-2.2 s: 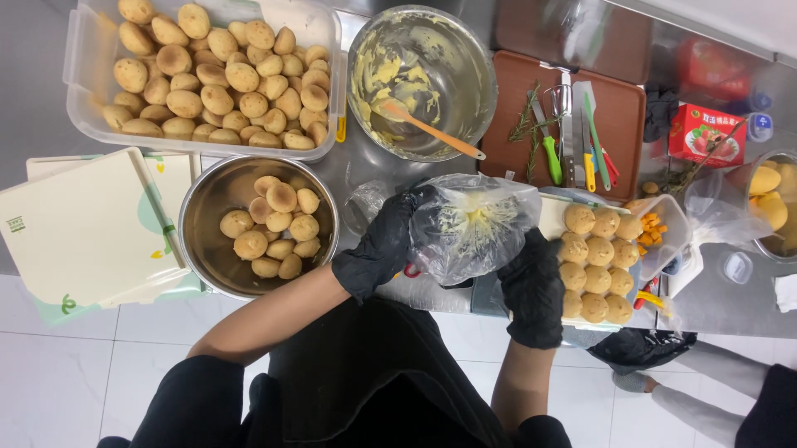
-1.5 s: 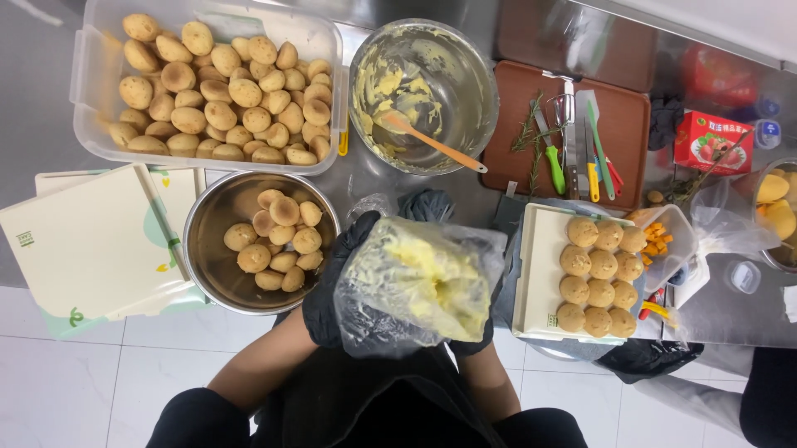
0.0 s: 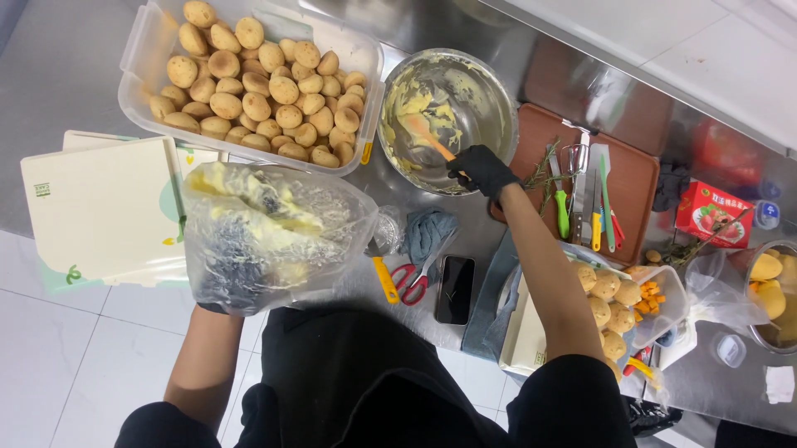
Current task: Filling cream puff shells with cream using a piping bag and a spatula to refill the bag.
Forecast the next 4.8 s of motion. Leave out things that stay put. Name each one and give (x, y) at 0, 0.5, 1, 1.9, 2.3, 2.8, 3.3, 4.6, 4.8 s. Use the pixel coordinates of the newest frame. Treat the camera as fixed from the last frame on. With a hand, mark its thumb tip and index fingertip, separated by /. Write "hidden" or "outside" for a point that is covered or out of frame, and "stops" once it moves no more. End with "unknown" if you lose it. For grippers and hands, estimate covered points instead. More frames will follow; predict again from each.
clear plastic piping bag: (274, 236) (291, 234) (313, 224) (295, 230) (294, 234) (284, 236) (283, 232) (327, 221) (321, 222)
orange-handled spatula: (433, 141) (470, 208) (476, 158) (433, 143) (431, 132) (422, 152) (440, 123) (408, 200) (423, 209)
steel mixing bowl with cream: (447, 121) (459, 151) (456, 160) (454, 162) (453, 158) (443, 154) (439, 154) (437, 166) (439, 167)
left hand: (223, 191)/(248, 165) (241, 198)/(268, 175) (294, 199)/(306, 169) (270, 195)/(281, 167) (267, 201)/(280, 174) (251, 196)/(262, 167) (280, 185)/(298, 177) (324, 191)/(345, 189) (321, 197)/(339, 193)
right hand: (448, 163)/(451, 172) (502, 231)/(503, 230) (511, 180)/(509, 173) (482, 142)/(464, 133) (481, 140)/(458, 128) (463, 144)/(478, 144) (487, 136)/(475, 128) (447, 234)/(436, 233) (468, 262)/(460, 250)

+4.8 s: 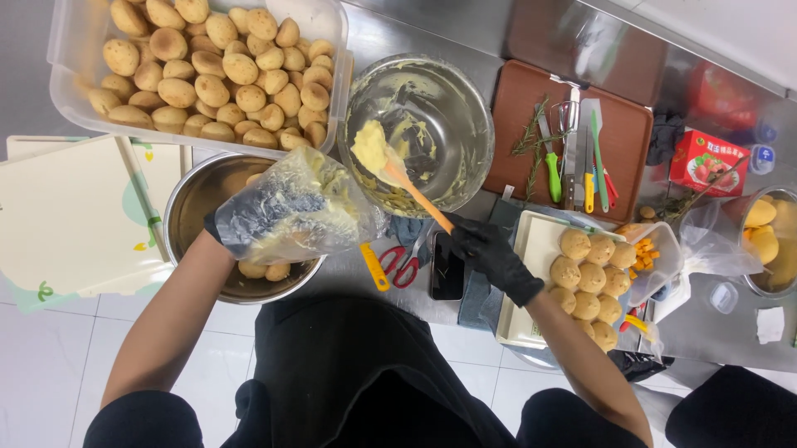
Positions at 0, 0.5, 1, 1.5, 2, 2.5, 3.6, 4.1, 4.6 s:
clear plastic piping bag: (296, 209) (326, 210) (256, 207) (206, 217) (216, 219) (287, 201) (192, 206) (284, 195) (306, 172)
orange-handled spatula: (406, 183) (399, 275) (469, 170) (416, 189) (391, 198) (348, 242) (400, 198) (409, 181) (397, 265)
left hand: (292, 183)/(312, 176) (313, 224)/(320, 182) (227, 192)/(240, 155) (173, 219)/(201, 179) (179, 208)/(204, 168) (247, 212)/(274, 175) (182, 229)/(186, 182) (297, 244)/(273, 191) (314, 235)/(303, 190)
right hand: (457, 235)/(448, 223) (490, 340)/(446, 317) (531, 230)/(521, 192) (449, 207)/(443, 199) (427, 236)/(426, 248) (448, 302)/(421, 265) (433, 220)/(432, 227) (461, 261)/(456, 230) (496, 343)/(480, 300)

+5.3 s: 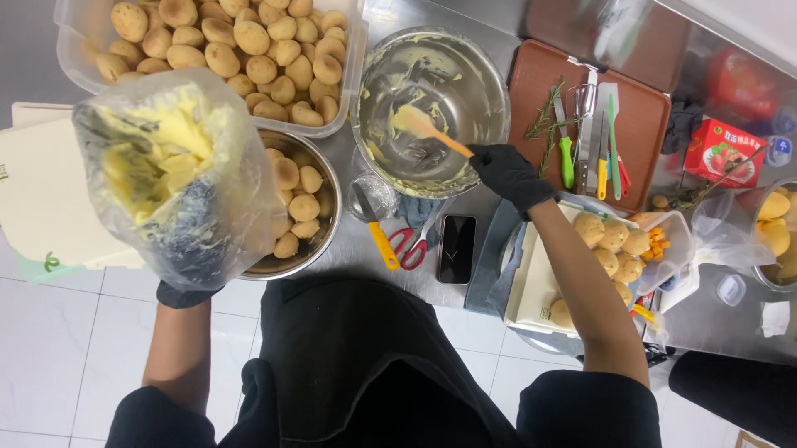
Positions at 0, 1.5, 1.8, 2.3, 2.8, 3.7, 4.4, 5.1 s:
clear plastic piping bag: (177, 174) (242, 190) (216, 200) (229, 196) (234, 187) (210, 196) (208, 198) (268, 191)
orange-handled spatula: (437, 133) (469, 239) (451, 212) (458, 181) (503, 135) (408, 147) (403, 142) (437, 152)
left hand: (217, 197)/(179, 148) (238, 215)/(240, 165) (186, 232)/(217, 204) (231, 233)/(225, 203) (226, 196)/(219, 146) (226, 205)/(198, 153) (228, 212)/(204, 167) (298, 243)/(260, 175)
right hand: (471, 158)/(470, 150) (551, 294)/(541, 261) (473, 268)/(473, 244) (481, 237)/(475, 218) (527, 164)/(527, 148) (449, 178)/(429, 180) (432, 163)/(430, 176) (468, 236)/(458, 204)

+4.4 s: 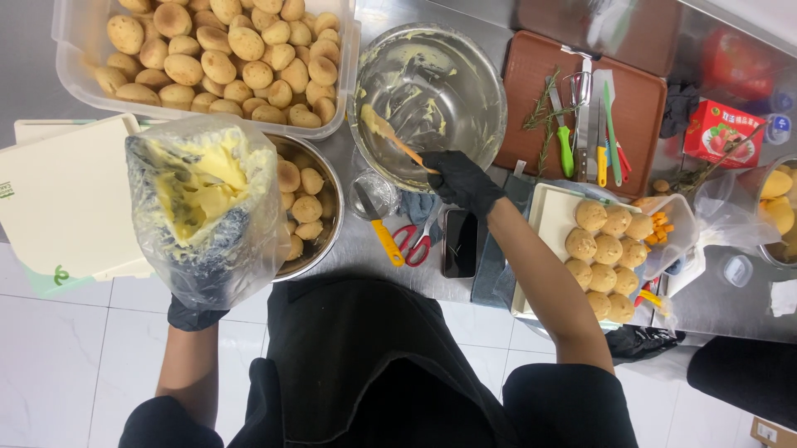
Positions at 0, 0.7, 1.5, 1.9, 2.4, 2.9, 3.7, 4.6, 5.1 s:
clear plastic piping bag: (203, 205) (262, 196) (227, 178) (184, 191) (187, 193) (190, 194) (184, 201) stops
orange-handled spatula: (396, 141) (428, 149) (491, 145) (468, 111) (456, 107) (406, 112) (415, 118) (399, 83) (393, 70)
steel mixing bowl with cream: (427, 108) (427, 108) (427, 108) (427, 108) (427, 108) (427, 108) (427, 108) (421, 71) (421, 57)
left hand: (223, 218)/(197, 175) (294, 246)/(253, 179) (235, 191)/(228, 140) (219, 188)/(214, 136) (206, 206)/(207, 166) (193, 214)/(199, 172) (187, 222)/(197, 181) (187, 230)/(203, 188) (184, 230)/(204, 189)
right hand: (426, 160)/(425, 173) (463, 230)/(453, 199) (539, 206)/(533, 177) (483, 142)/(478, 140) (472, 134)/(467, 128) (437, 136)/(437, 137) (443, 139)/(446, 137) (420, 111)/(418, 118) (414, 105)/(405, 105)

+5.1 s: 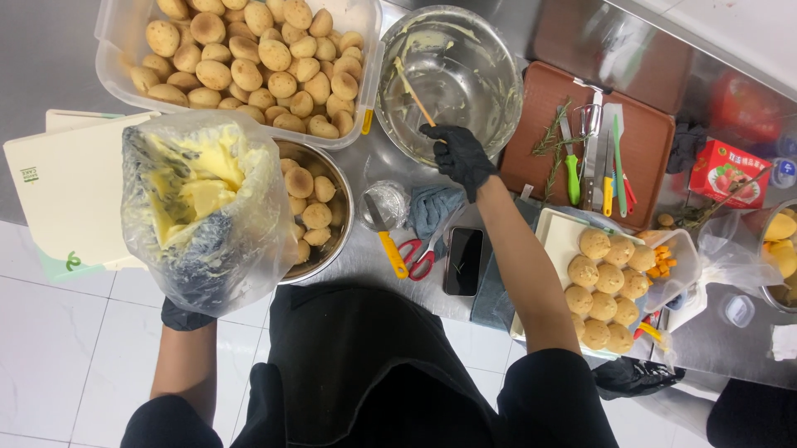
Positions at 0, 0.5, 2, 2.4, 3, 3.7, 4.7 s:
clear plastic piping bag: (205, 205) hidden hidden (261, 181) (235, 185) (302, 203) (384, 187)
orange-handled spatula: (415, 96) (427, 69) (461, 45) (386, 118) (471, 146) (416, 132) (416, 132)
steel mixing bowl with cream: (447, 87) (449, 69) (452, 61) (446, 86) stops
right hand: (432, 129)/(423, 128) (432, 106)/(428, 106) (465, 89)/(473, 78) (453, 186)/(451, 143) (521, 217)/(520, 183) (421, 203)/(396, 184) (436, 152)/(413, 122)

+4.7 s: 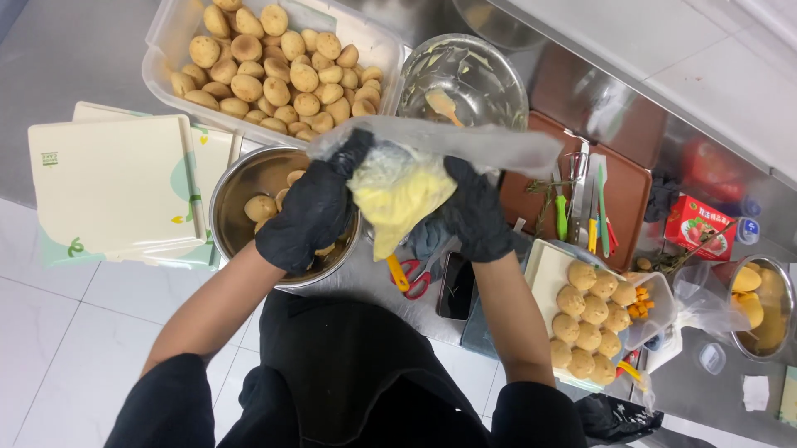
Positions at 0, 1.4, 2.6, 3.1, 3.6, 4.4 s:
clear plastic piping bag: (405, 184) (415, 186) (527, 186) (514, 234) (505, 271) (486, 282)
round golden cream puff shell: hidden hidden (317, 186) (358, 221) (397, 246) (403, 254)
left hand: (343, 134)/(364, 126) (435, 93)/(442, 107) (319, 191)/(316, 164) (353, 181)/(372, 199) (386, 202)/(409, 227) (388, 216)/(396, 249)
right hand: (456, 157)/(435, 130) (421, 122)/(413, 133) (589, 156)/(579, 155) (584, 206)/(573, 220) (629, 292)/(557, 311) (550, 302)/(487, 308)

